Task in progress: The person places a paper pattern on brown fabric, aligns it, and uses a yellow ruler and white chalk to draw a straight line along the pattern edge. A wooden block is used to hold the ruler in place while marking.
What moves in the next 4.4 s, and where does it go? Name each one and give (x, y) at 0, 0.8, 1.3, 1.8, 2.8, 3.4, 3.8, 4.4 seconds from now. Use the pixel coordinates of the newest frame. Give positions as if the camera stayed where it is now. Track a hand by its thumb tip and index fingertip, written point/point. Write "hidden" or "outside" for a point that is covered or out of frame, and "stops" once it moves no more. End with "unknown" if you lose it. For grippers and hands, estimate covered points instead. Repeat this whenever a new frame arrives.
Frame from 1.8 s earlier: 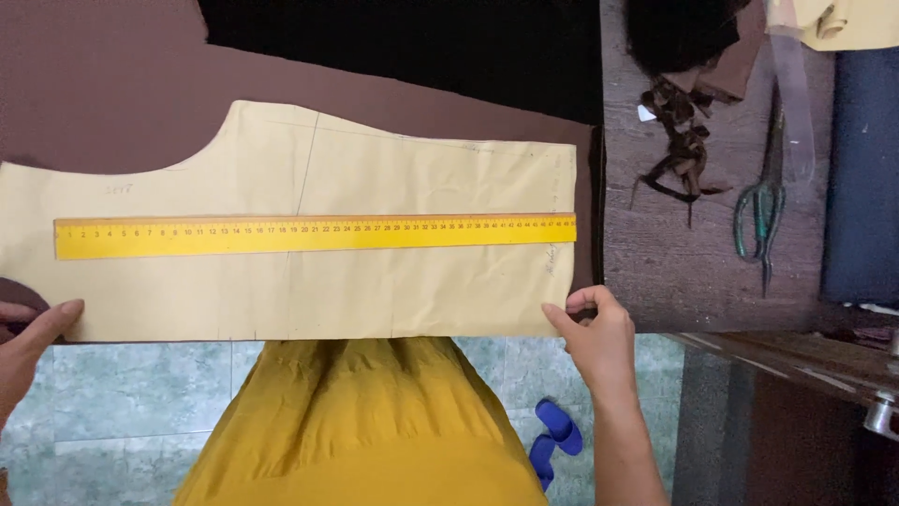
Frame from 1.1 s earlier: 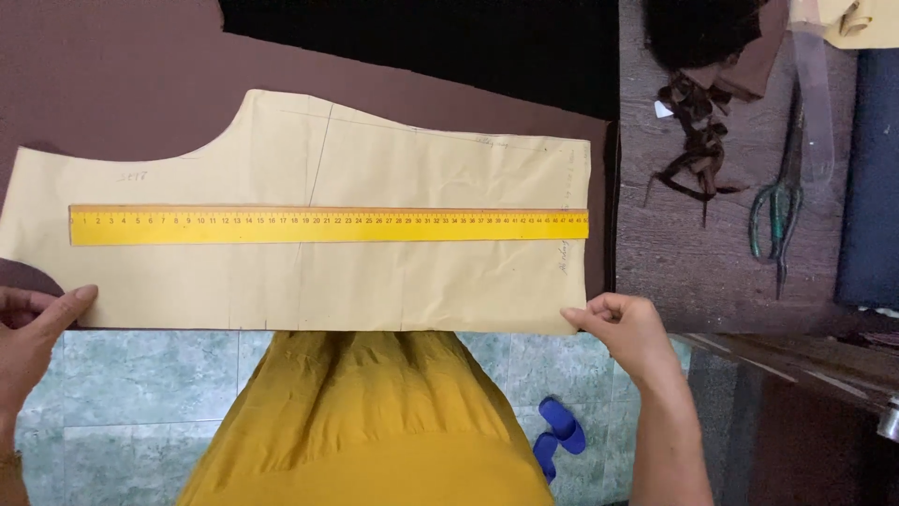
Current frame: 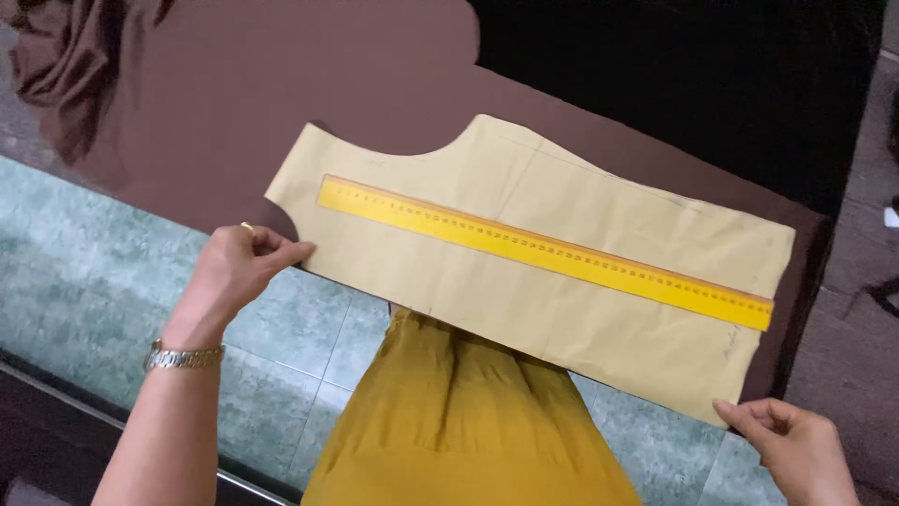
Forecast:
cream paper pattern: (520, 260) (528, 262) (530, 261) (532, 263) (527, 262) (533, 263) (525, 260) (475, 235)
left hand: (313, 247)/(291, 272) (305, 226)/(278, 254) (314, 248)/(285, 266) (313, 250)/(287, 267) (310, 255)/(287, 259) (421, 305)/(374, 249) (413, 302)/(377, 244) (412, 300)/(380, 243)

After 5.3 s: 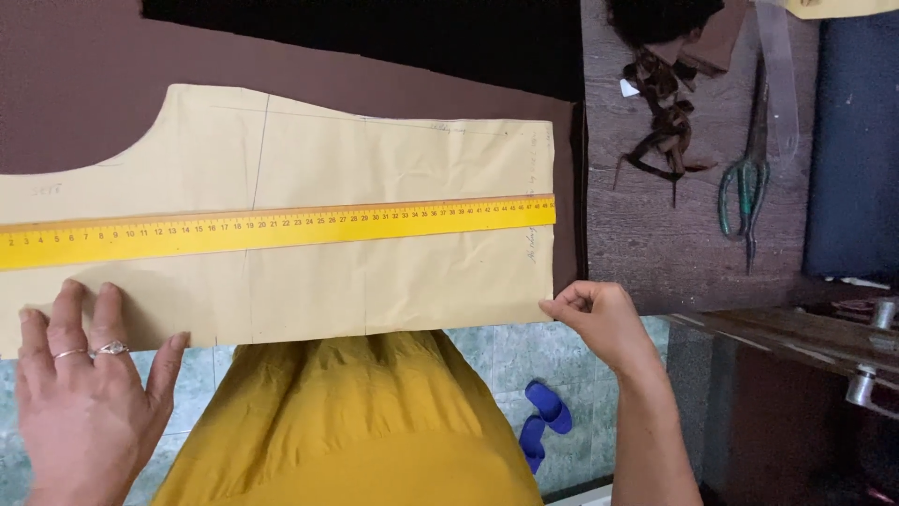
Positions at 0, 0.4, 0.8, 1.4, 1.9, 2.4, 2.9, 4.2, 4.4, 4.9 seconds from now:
left hand: (178, 331)/(104, 289) (178, 333)/(102, 287) (177, 339)/(101, 290) (177, 336)/(99, 289) (181, 339)/(106, 290) (140, 315)/(52, 260) outside outside outside outside
right hand: (542, 302)/(558, 320) (541, 303)/(556, 319) (542, 303)/(564, 311) (428, 250)/(433, 235) (306, 251)/(294, 218) (263, 164)/(258, 139) (215, 153)/(215, 131) (180, 199)/(200, 184) (238, 214)/(253, 195) (306, 226)/(323, 213)

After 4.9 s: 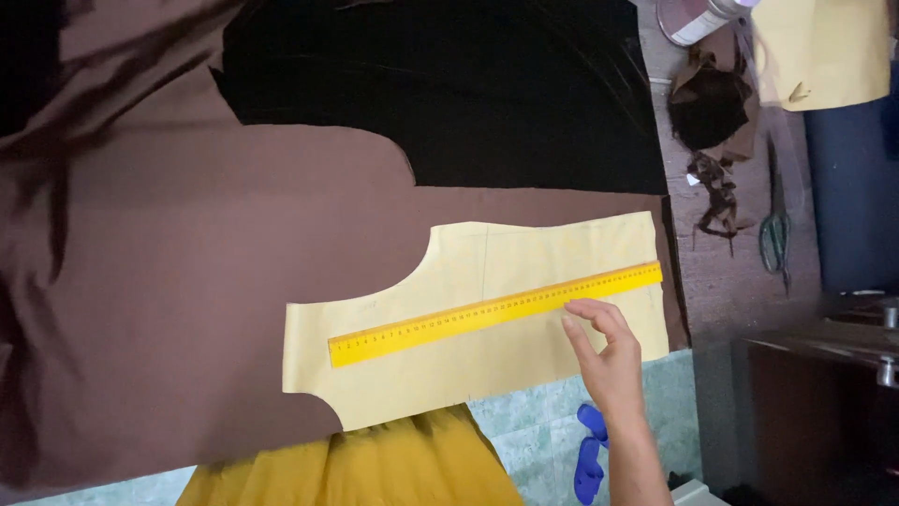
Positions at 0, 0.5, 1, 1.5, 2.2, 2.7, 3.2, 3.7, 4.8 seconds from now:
dark wooden block: hidden hidden (491, 303) (597, 226) (518, 275) (520, 276) (531, 274) (540, 278) (540, 278)
left hand: (263, 142)/(274, 145) (278, 181)/(340, 153) (499, 324)/(546, 234) (509, 336)/(482, 311) (474, 384)/(435, 366) (471, 384)/(433, 365) (470, 382)/(433, 364) (473, 389)/(435, 369) (645, 371)/(651, 354)
right hand: (568, 319)/(566, 308) (569, 272)/(555, 263) (593, 319)/(505, 352) (615, 286)/(602, 243) (544, 294)/(548, 256) (543, 293)/(546, 257) (557, 290)/(560, 255) (652, 235)/(647, 220) (669, 337)/(675, 328)

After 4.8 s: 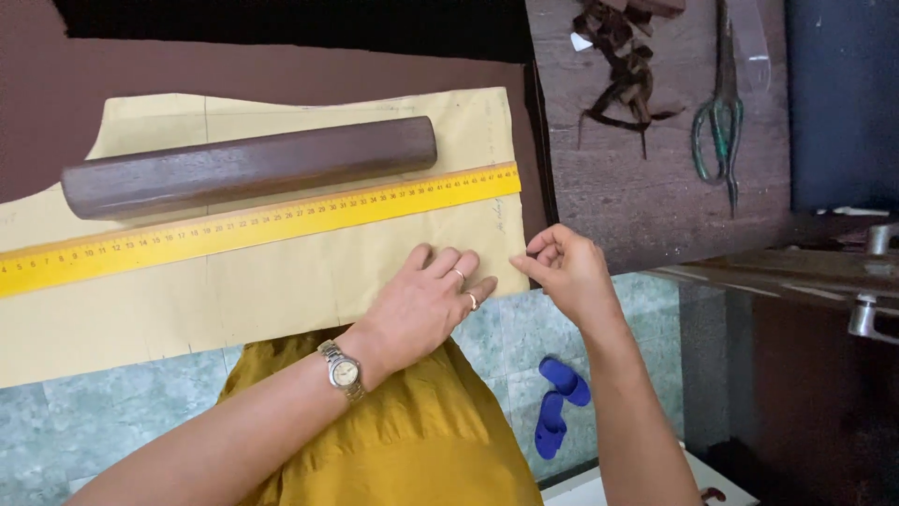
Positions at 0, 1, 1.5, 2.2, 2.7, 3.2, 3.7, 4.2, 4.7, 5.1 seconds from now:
cream paper pattern: (225, 246) (220, 242) (220, 240) (208, 249) (208, 249) (208, 249) (208, 249) (208, 249) (250, 232) (245, 230)
left hand: (467, 308)/(482, 285) (464, 309)/(485, 278) (472, 300)/(486, 279) (464, 299)/(465, 288) (194, 312)/(143, 276) (168, 330)/(50, 304) (180, 331)/(66, 297) (391, 323)/(404, 302) (492, 296)/(508, 280) (493, 300)/(511, 276)
right hand: (519, 263)/(532, 252) (523, 249)/(531, 254) (522, 247)/(533, 247) (454, 189)/(457, 143) (447, 193)/(455, 139) (454, 188)/(462, 139) (447, 192)/(451, 137) (564, 232)/(566, 232) (534, 271)/(544, 266) (542, 263)/(539, 270)

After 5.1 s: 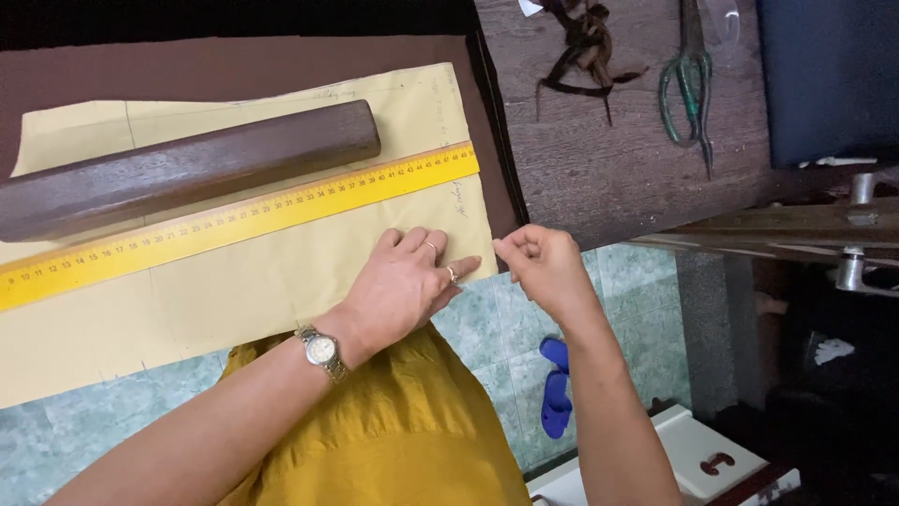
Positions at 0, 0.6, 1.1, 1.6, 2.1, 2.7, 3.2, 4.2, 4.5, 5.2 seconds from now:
cream paper pattern: (176, 242) (176, 241) (174, 241) (169, 240) (217, 265) (214, 267) (211, 268) (198, 247) stops
dark wooden block: (183, 170) (183, 170) (183, 170) (183, 170) (192, 168) (195, 168) (192, 168) (211, 163) stops
left hand: (454, 291)/(471, 264) (454, 293)/(467, 264) (459, 277)/(468, 263) (370, 197)/(374, 149) (289, 204)/(268, 118) (289, 191)/(261, 127) (289, 192)/(260, 126) (177, 241)/(133, 196) (105, 319)/(38, 292) (73, 340)/outside
right hand: (501, 247)/(499, 255) (489, 255)/(497, 260) (489, 259)/(497, 263) (492, 258)/(502, 267) (486, 255)/(502, 273) (486, 254)/(504, 273) (487, 255)/(504, 272) (422, 194)/(435, 146) (398, 202)/(417, 146) (389, 206)/(393, 157)

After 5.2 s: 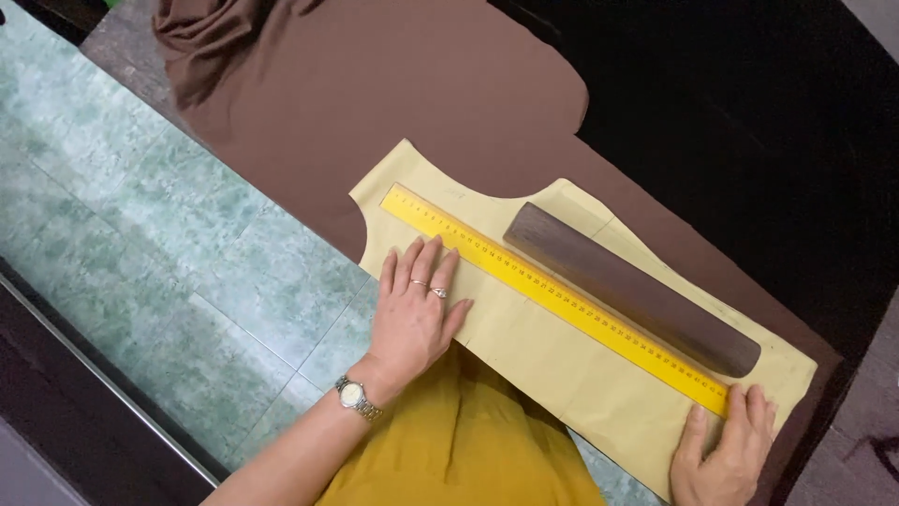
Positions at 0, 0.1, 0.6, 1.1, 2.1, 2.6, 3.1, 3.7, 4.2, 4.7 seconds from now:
yellow ruler: (551, 297) (551, 297) (551, 297) (551, 297) (554, 287) (541, 289) (514, 290) (508, 285) stops
white tailor's chalk: outside outside outside outside outside outside outside outside outside (866, 383)
left hand: (469, 300)/(453, 251) (469, 299)/(452, 251) (410, 255)/(395, 221) (380, 249)/(350, 227) (379, 190)/(355, 176) (364, 171)/(370, 157) (412, 176)/(410, 166) (742, 382)/(779, 379) (791, 394)/(810, 381) (788, 398)/(817, 383)
right hand: (699, 410)/(740, 388) (700, 410)/(737, 388) (700, 410)/(728, 388) (700, 410)/(703, 404) (719, 403)/(743, 380) (700, 401)/(727, 376) outside outside outside (862, 391)/(870, 381)

